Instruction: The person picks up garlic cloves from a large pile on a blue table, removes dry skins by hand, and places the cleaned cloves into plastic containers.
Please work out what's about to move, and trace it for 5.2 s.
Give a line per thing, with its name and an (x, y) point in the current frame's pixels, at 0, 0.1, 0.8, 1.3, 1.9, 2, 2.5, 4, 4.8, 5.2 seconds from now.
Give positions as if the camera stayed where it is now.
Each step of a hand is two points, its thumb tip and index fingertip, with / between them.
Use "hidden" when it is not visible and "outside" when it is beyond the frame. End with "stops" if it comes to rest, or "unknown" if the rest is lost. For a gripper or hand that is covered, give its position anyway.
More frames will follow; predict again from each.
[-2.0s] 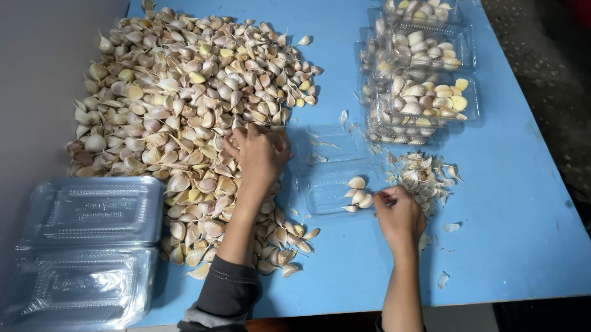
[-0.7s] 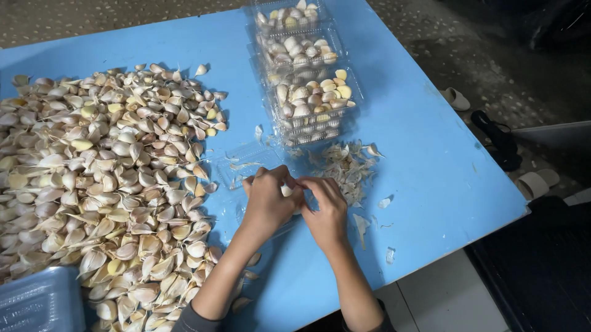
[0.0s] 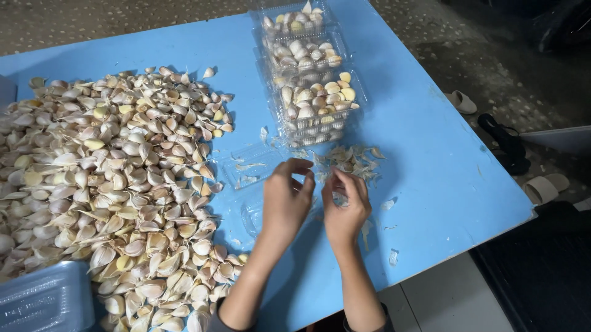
small pinkish garlic clove: (325, 174) (334, 171) (313, 180) (325, 177) (321, 179) (318, 180) (317, 181) (309, 181) (313, 181) (305, 181)
left hand: (310, 175)/(311, 166) (324, 178)/(329, 165) (307, 184)/(310, 170) (314, 186)/(316, 171) (317, 187)/(316, 172) (316, 187)/(316, 172) (314, 184)/(313, 177) (308, 184)/(301, 173) (314, 186)/(308, 172) (306, 183)/(301, 174)
right hand: (331, 179)/(334, 169) (340, 176)/(344, 169) (311, 181)/(311, 172) (327, 177)/(328, 170) (326, 179)/(328, 178) (325, 179)/(327, 179) (319, 183)/(320, 180) (313, 186)/(315, 181) (315, 184)/(316, 176) (309, 188)/(311, 178)

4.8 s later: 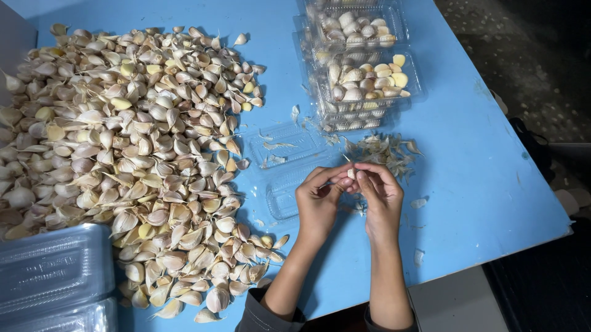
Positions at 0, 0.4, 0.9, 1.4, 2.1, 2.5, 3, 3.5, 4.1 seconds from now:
small pinkish garlic clove: (352, 173) (345, 173) (352, 176) (367, 159) hidden hidden hidden hidden hidden
purplish garlic clove with pointed tip: hidden hidden hidden hidden hidden hidden (229, 170) (271, 193) (272, 198)
left hand: (353, 179)/(348, 163) (347, 175)/(342, 164) (345, 177)/(351, 169) (330, 174)/(331, 167) (231, 183)/(223, 176) (229, 184)/(225, 181) (241, 174)/(231, 158) (281, 200)/(271, 190) (277, 203)/(278, 192)
right hand: (353, 176)/(354, 168) (348, 181)/(349, 170) (355, 176)/(355, 167) (373, 168)/(374, 156) (357, 176)/(353, 168) (353, 178)/(347, 171) (341, 181)/(334, 174) (283, 203)/(280, 190) (293, 195)/(292, 196)

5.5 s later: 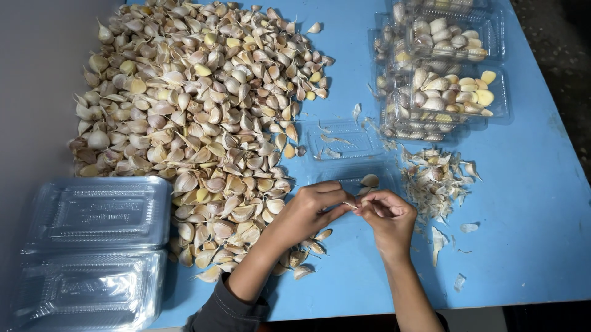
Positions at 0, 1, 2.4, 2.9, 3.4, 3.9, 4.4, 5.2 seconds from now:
purplish garlic clove with pointed tip: (355, 205) (355, 193) (360, 197) (359, 195) (361, 193) (363, 202) (358, 191) (349, 178)
left hand: (351, 208)/(351, 210) (349, 194)/(348, 193) (346, 196)/(332, 203) (350, 197)/(338, 204) (357, 200)/(341, 213) (355, 201)/(340, 211) (352, 192)/(339, 199) (280, 168)/(279, 163)
right hand: (362, 205)/(364, 201) (367, 196)/(365, 185) (363, 201)/(363, 199) (362, 201)/(364, 198) (360, 200)/(362, 200) (366, 203)/(369, 201) (356, 196)/(357, 182) (356, 184)/(352, 177)

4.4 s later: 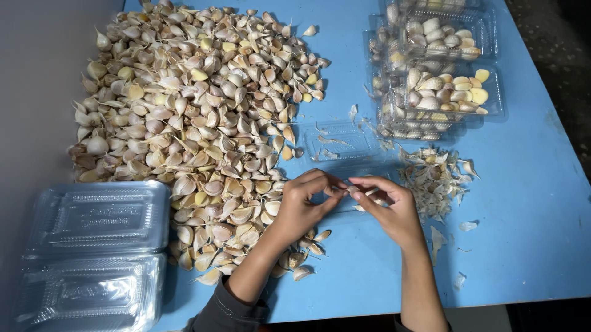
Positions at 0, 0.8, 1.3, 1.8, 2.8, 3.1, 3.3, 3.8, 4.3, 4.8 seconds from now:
purplish garlic clove with pointed tip: (353, 190) (346, 178) stops
plump cream garlic clove: hidden hidden hidden hidden hidden hidden hidden (337, 198) (354, 196) (353, 195)
left hand: (347, 191)/(335, 199) (277, 169)/(276, 165) (284, 187)/(281, 176) (282, 194)/(283, 185) (293, 185)/(293, 171) (321, 181)/(320, 171) (334, 194)/(333, 187) (349, 204)/(337, 193) (320, 190)/(312, 192) (344, 201)/(343, 199)
right hand: (352, 195)/(353, 182) (353, 184)/(348, 177) (358, 184)/(354, 179) (359, 180)/(359, 175) (361, 178)/(359, 172) (356, 181)/(352, 169) (337, 193)/(339, 179) (342, 195)/(338, 188) (364, 187)/(354, 184) (364, 183)/(353, 184)

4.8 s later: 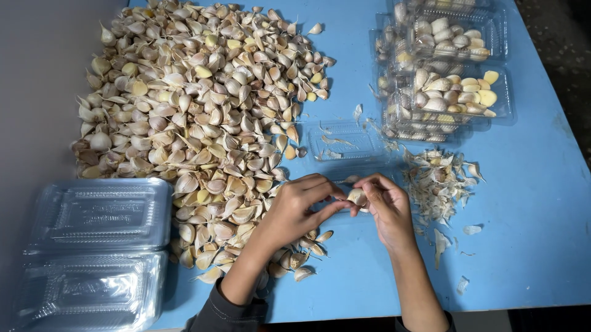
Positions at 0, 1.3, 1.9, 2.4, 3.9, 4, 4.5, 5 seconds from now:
plump cream garlic clove: (356, 196) (351, 194) (346, 188) (341, 191) (346, 191) (346, 191) (349, 191) (345, 186)
left hand: (347, 203)/(346, 201) (359, 198)/(357, 187) (359, 198)/(358, 176) (348, 197)/(344, 187) (345, 192)/(342, 197) (345, 192)/(342, 198) (350, 194)/(346, 189) (349, 191)/(344, 187)
right hand: (367, 185)/(357, 185) (359, 185)/(347, 188) (356, 187)/(343, 191) (345, 193)/(348, 185) (353, 200)/(356, 198) (354, 200)/(357, 198) (354, 194)/(357, 193) (354, 190)/(358, 187)

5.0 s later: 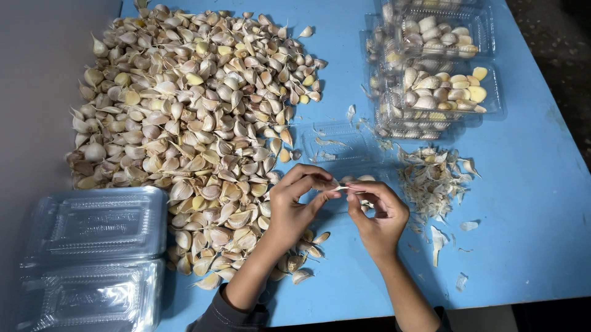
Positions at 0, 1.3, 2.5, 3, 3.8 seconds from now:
plump cream garlic clove: (336, 188) (341, 197) (334, 189) (346, 204) (348, 198)
left hand: (340, 192)/(335, 188) (336, 194)/(348, 201) (344, 191)/(345, 184) (350, 198)/(350, 194) (337, 196)/(341, 196)
right hand: (346, 191)/(350, 189) (347, 201)/(351, 204) (456, 183)/(457, 174) (364, 192)/(349, 180) (347, 207)/(348, 190)

